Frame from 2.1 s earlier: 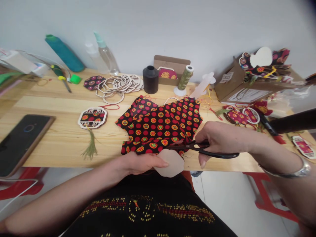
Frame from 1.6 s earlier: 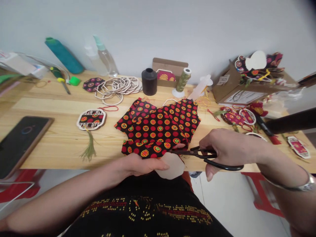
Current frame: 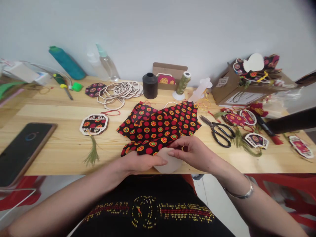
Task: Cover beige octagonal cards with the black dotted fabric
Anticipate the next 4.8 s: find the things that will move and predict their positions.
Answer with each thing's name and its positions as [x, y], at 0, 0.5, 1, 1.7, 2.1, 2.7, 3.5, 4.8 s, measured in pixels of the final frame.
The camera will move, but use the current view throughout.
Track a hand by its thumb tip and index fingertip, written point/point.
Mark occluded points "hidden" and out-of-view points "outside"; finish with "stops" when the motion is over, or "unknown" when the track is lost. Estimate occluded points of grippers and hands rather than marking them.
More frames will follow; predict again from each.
beige octagonal card: [167, 161] [167, 161] [167, 161] [168, 155] [174, 132] [174, 127] [171, 139] [169, 142]
black dotted fabric: [160, 126] [160, 126] [160, 127] [160, 123] [178, 99] [170, 111] stops
left hand: [169, 161]/[171, 156] [169, 160]/[168, 158] [169, 160]/[169, 160] [168, 149]/[171, 147] [196, 90]/[194, 90] [147, 121]/[152, 127] [153, 127]/[163, 130] [162, 127]/[169, 130]
right hand: [168, 152]/[165, 153] [169, 152]/[173, 156] [169, 154]/[168, 155] [173, 147]/[172, 148] [182, 127]/[182, 127] [182, 122]/[180, 123] [178, 133]/[178, 133] [176, 136]/[176, 135]

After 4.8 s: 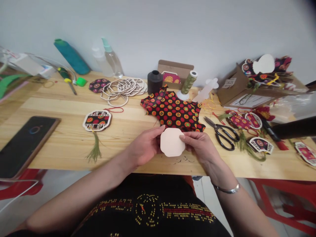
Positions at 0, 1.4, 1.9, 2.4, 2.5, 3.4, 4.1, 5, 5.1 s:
beige octagonal card: [172, 142] [170, 141] [169, 133] [169, 133] [169, 133] [171, 137] stops
left hand: [166, 127]/[173, 130] [171, 140]/[175, 130] [168, 133]/[170, 124] [168, 133]/[170, 125] [168, 133]/[171, 124] [170, 135]/[174, 128] [169, 139]/[174, 127] [168, 138]/[176, 130] [168, 138]/[176, 130]
right hand: [179, 136]/[179, 135] [210, 155]/[200, 146] unknown

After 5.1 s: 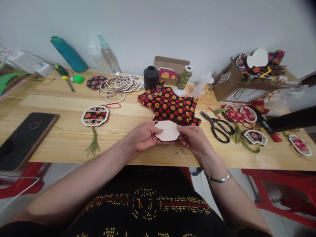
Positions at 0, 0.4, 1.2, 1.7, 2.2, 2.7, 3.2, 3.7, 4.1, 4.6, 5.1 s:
beige octagonal card: [167, 131] [167, 131] [166, 132] [164, 138] [162, 139] [162, 138] [160, 137] [161, 142] [160, 137] stops
black dotted fabric: [170, 106] [170, 106] [170, 106] [170, 106] [169, 107] [169, 106] [169, 107] [168, 111] [174, 113] stops
left hand: [164, 132]/[172, 124] [164, 131]/[171, 124] [165, 131]/[172, 125] [166, 139]/[167, 126] [165, 140]/[164, 126] [165, 138]/[165, 125] [164, 138]/[164, 127] [164, 142]/[165, 130] [162, 139]/[165, 130] [160, 138]/[162, 130] [159, 139]/[162, 129]
right hand: [176, 125]/[180, 135] [175, 128]/[181, 135] [174, 130]/[180, 135] [173, 130]/[178, 139] [175, 121]/[173, 132] [171, 118]/[169, 118] [173, 119]/[172, 128] [168, 112]/[154, 110] [169, 107]/[170, 99] [220, 131]/[219, 126] [225, 131]/[227, 126]

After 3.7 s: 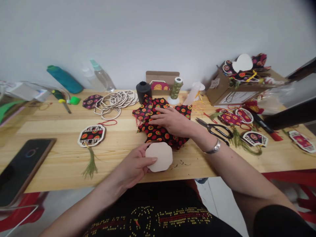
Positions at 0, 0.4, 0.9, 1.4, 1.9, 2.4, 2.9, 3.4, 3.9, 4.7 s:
black-handled scissors: [215, 129] [215, 129] [211, 129] [220, 129] [202, 159] [192, 148] [191, 148] [191, 148] [190, 149] [188, 149]
beige octagonal card: [159, 157] [158, 151] [155, 152] [155, 153] [154, 151] [153, 148] [154, 148] stops
black dotted fabric: [165, 122] [171, 122] stops
left hand: [162, 158]/[162, 144] [160, 153]/[163, 143] [157, 153]/[160, 144] [157, 154]/[160, 143] [155, 153]/[157, 141] stops
right hand: [164, 124]/[150, 123] [165, 118]/[165, 110] [219, 136]/[218, 131] [223, 137]/[225, 131] [191, 162]/[194, 168] [182, 152]/[194, 161] [181, 153]/[190, 162] [182, 154]/[192, 161] [183, 153]/[192, 161] [181, 152]/[190, 161]

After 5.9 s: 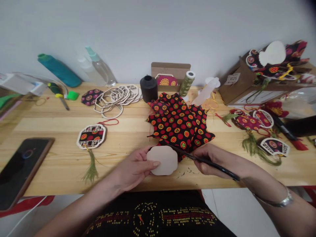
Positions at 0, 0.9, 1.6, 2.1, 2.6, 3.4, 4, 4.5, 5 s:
black-handled scissors: [202, 161] [204, 159] [205, 159] [202, 158] [204, 157] [199, 152] [199, 152] [199, 153] [202, 150]
left hand: [162, 163]/[165, 150] [165, 169]/[169, 156] [165, 170]/[170, 156] [164, 171]/[170, 157] [165, 169]/[170, 156] [166, 166]/[171, 153] [167, 166]/[173, 153] stops
right hand: [194, 170]/[206, 171] [200, 175]/[212, 169] [199, 177]/[211, 167] [196, 176]/[209, 169] [199, 176]/[212, 165] [193, 168]/[206, 162] [193, 166]/[209, 160] [193, 170]/[209, 161] [193, 165]/[209, 158]

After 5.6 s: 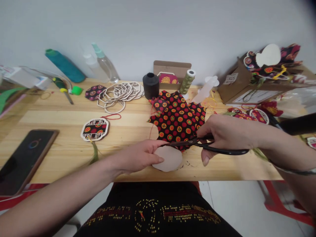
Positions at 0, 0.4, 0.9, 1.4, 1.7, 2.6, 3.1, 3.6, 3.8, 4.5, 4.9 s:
black-handled scissors: [202, 144] [202, 145] [203, 145] [204, 146] [204, 147] [206, 151] [203, 152] [207, 152] [206, 153] [208, 153] [204, 153]
beige octagonal card: [167, 159] [169, 160] [169, 161] [169, 162] [169, 162] [171, 165] [171, 165] [170, 164] [170, 165] stops
left hand: [167, 163]/[180, 149] [167, 164]/[181, 150] [167, 163]/[180, 149] [166, 164]/[177, 150] [165, 164]/[177, 149] [165, 166]/[182, 147] [166, 166]/[181, 144] [165, 166]/[178, 139] stops
right hand: [200, 164]/[213, 150] [199, 165]/[213, 151] [201, 166]/[213, 152] [202, 167]/[213, 155] [202, 168]/[212, 155] [202, 173]/[215, 155] [200, 172]/[213, 160] [203, 177]/[215, 157] [202, 175]/[216, 156] [201, 176]/[215, 156] [200, 176]/[213, 156]

